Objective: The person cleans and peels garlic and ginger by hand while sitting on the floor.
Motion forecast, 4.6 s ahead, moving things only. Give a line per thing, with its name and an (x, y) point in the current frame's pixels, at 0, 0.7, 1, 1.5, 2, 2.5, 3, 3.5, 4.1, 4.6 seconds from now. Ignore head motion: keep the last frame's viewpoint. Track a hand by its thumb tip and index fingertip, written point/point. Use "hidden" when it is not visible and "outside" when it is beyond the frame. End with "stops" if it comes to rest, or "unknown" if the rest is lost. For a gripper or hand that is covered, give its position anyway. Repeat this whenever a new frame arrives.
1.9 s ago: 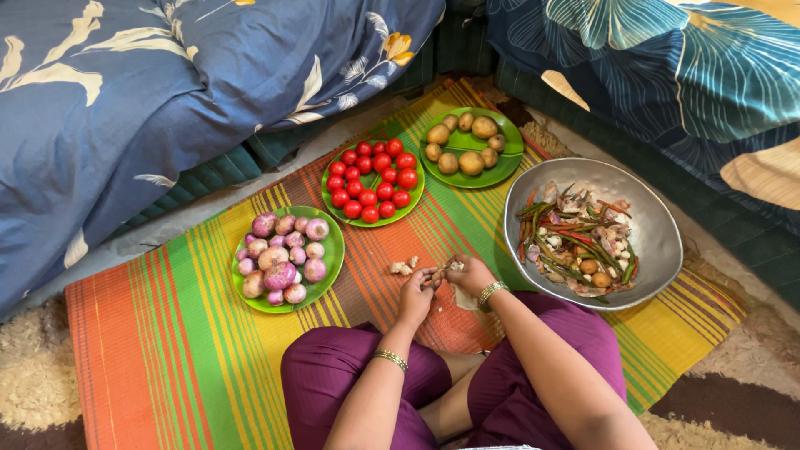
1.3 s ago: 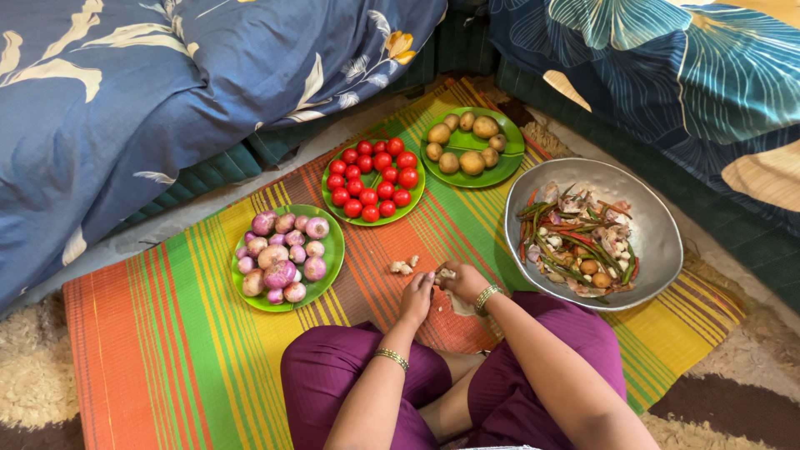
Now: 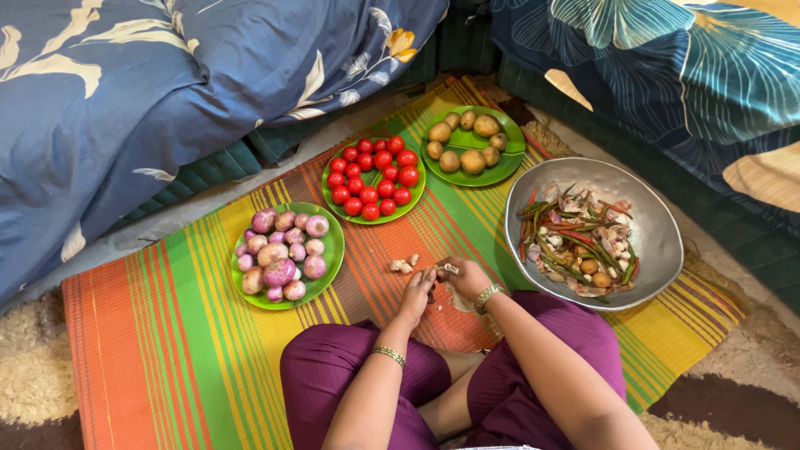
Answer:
left hand: (433, 270)/(436, 281) (434, 271)/(442, 279) (435, 272)/(444, 278) (438, 275)/(445, 276) (442, 278)/(442, 282) (446, 282)/(448, 286) (437, 274)/(442, 296) (442, 288)/(443, 273) (452, 296)/(446, 284) (443, 278)/(443, 298)
right hand: (439, 273)/(438, 268) (441, 271)/(449, 272) (444, 270)/(451, 270) (443, 268)/(451, 269) (441, 268)/(452, 276) (440, 267)/(451, 279) (437, 272)/(441, 281) (440, 273)/(448, 274) stops

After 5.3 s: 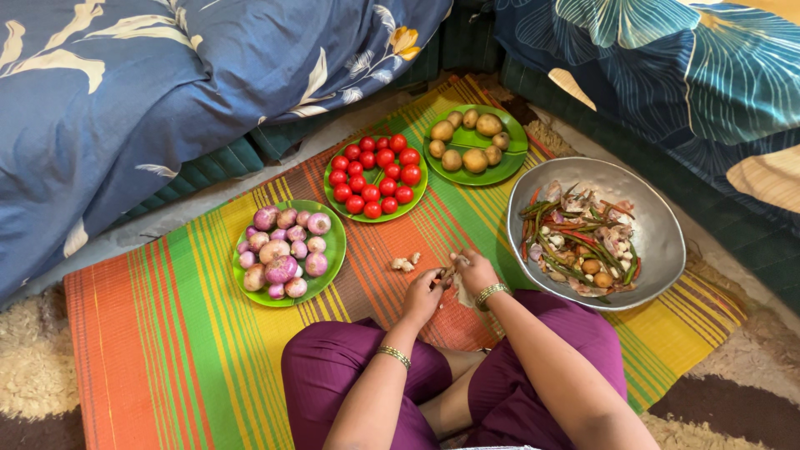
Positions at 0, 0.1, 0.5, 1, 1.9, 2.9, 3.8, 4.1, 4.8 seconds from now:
small brownish garlic piece with skin: (448, 273) (449, 271) (392, 252) (378, 266) (381, 261) stops
left hand: (447, 281)/(445, 271) (449, 280)/(444, 272) (395, 260)/(390, 264) (376, 271)/(375, 270) (391, 266)/(388, 264) (392, 266)/(394, 261) stops
right hand: (451, 256)/(454, 264) (455, 252)/(458, 258) (472, 240)/(476, 242) (559, 243)/(567, 243) (541, 249)/(552, 240) (540, 230)/(549, 229) (510, 244)/(516, 222) (522, 219)/(532, 218) (524, 239)/(537, 256)

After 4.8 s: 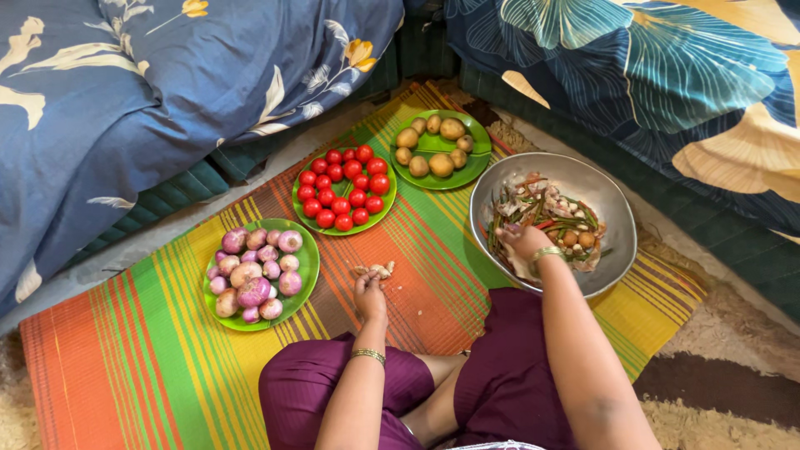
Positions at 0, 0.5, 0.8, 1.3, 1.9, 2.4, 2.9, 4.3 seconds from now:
large steel bowl: (554, 224) (542, 222) (539, 224) (541, 230) (537, 229) (538, 229) (538, 229) (544, 231)
pile of chillies, garlic and peels: (545, 222) (534, 220) (524, 228) (528, 230) (525, 229) (525, 234) (530, 232) (534, 236)
left hand: (375, 276)/(378, 272) (376, 277)/(378, 273) (380, 279)/(382, 274) (384, 281)/(387, 276) stops
right hand: (496, 238)/(511, 253) (486, 262)/(488, 259) (502, 266)/(514, 268) (493, 252)/(495, 236) (484, 254)/(479, 246) (519, 246)/(522, 235) (486, 261)/(477, 248) (490, 259)/(502, 238)

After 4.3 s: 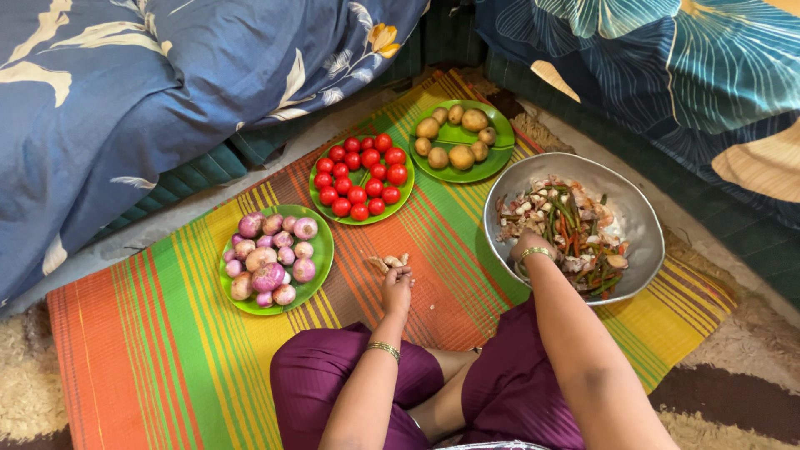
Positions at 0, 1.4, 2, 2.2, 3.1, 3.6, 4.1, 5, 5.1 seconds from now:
pale garlic cloves: hidden (427, 275) (431, 270) (416, 273) (420, 273) (409, 272) (423, 263) stops
left hand: (407, 273)/(411, 270) (428, 279)/(427, 283) (428, 272)/(428, 279) (409, 271)/(419, 275) (414, 268)/(414, 278) (399, 267)/(412, 282) (420, 268)/(424, 287) (418, 275)/(425, 273) (421, 273)/(425, 282)
right hand: (513, 254)/(527, 233) (434, 257)/(432, 266) (437, 246)/(434, 264) (413, 264)/(418, 267) (436, 248)/(443, 248) (405, 279)/(400, 261) (422, 263)/(421, 260) (417, 262)/(424, 271) (419, 258)/(424, 272)

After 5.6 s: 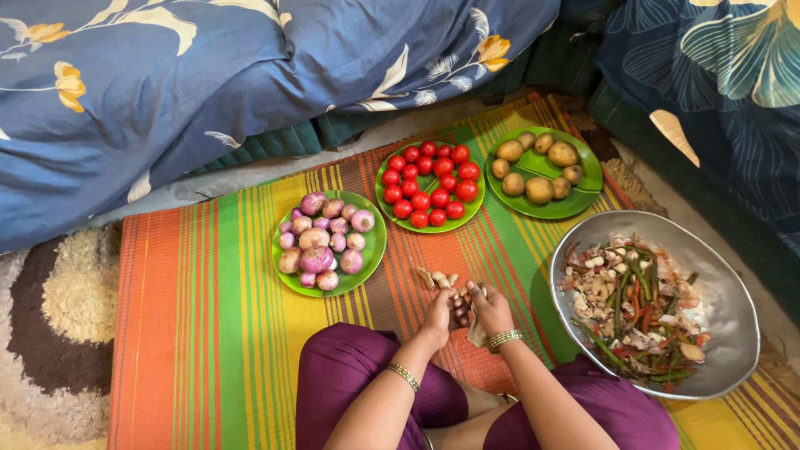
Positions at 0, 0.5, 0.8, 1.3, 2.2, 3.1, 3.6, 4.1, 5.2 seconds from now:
left hand: (452, 289)/(454, 306) (466, 289)/(471, 303) (460, 288)/(466, 312) (455, 286)/(461, 306) (464, 288)/(463, 307) (466, 300)/(468, 292) (463, 286)/(468, 289) (468, 287)/(470, 314) (449, 278)/(458, 290)
right hand: (472, 285)/(473, 296) (472, 286)/(477, 298) (468, 286)/(472, 295) (462, 292)/(464, 289) (471, 286)/(473, 290) (473, 284)/(477, 289) (471, 286)/(477, 289) (477, 289)/(470, 292) (460, 297)/(461, 298)

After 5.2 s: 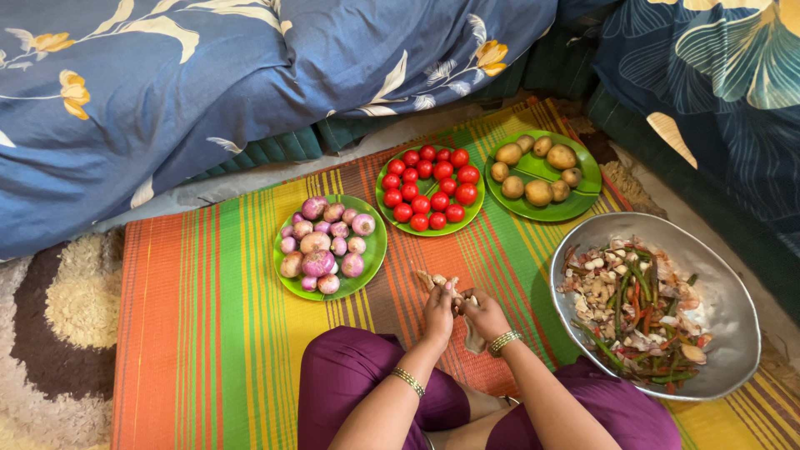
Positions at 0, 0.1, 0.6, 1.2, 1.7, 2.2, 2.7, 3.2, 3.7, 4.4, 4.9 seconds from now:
left hand: (448, 281)/(456, 294) (446, 282)/(455, 292) (449, 284)/(454, 287) (470, 302)/(471, 305) (456, 290)/(461, 297) (449, 284)/(457, 292) (459, 290)/(466, 303) (468, 295)/(469, 295) (467, 293)/(466, 298) (464, 296)/(460, 292) (471, 304)/(469, 299)
right hand: (458, 301)/(460, 301) (459, 302)/(458, 297) (470, 291)/(473, 298) (476, 292)/(479, 293) (473, 294)/(469, 290) (470, 298)/(465, 290) (470, 291)/(471, 298) (472, 287)/(471, 298) (473, 287)/(473, 298) (464, 295)/(467, 291) (472, 293)/(474, 298)

